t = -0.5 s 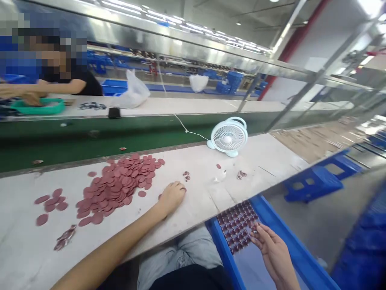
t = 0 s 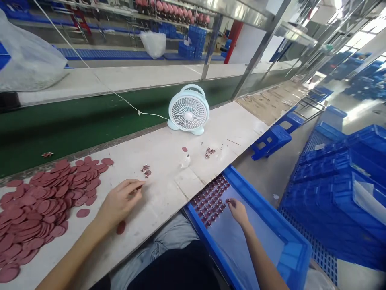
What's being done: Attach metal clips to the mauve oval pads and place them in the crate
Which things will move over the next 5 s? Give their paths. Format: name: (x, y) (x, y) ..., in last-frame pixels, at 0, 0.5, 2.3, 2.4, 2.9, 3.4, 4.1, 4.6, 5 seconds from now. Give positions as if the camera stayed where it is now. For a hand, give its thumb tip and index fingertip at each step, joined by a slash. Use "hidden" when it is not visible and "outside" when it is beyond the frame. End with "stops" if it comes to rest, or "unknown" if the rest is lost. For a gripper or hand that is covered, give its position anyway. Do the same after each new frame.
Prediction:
mauve oval pad: hidden (143, 195) (106, 225) (108, 223) (126, 203) (139, 201) (137, 200) (134, 201) (134, 200)
small metal clip: hidden hidden (78, 137) (86, 137) hidden hidden hidden hidden hidden
translucent plastic glue bottle: (185, 162) (185, 162) hidden hidden hidden (189, 166) (158, 179) (155, 182) (151, 181)
left hand: (141, 191)/(145, 185) (146, 192)/(142, 191) (102, 225)/(114, 217) (101, 224)/(114, 216) (121, 204)/(125, 199) (137, 199)/(140, 194) (134, 202)/(142, 192) (129, 202)/(140, 193) (129, 202)/(140, 193)
right hand: (227, 201)/(227, 198) (223, 201)/(224, 198) (69, 142)/(73, 138) (79, 143)/(83, 140) (157, 167)/(155, 170) (187, 159)/(180, 159) (149, 183)/(147, 182) (145, 187)/(147, 181) (140, 183)/(145, 179)

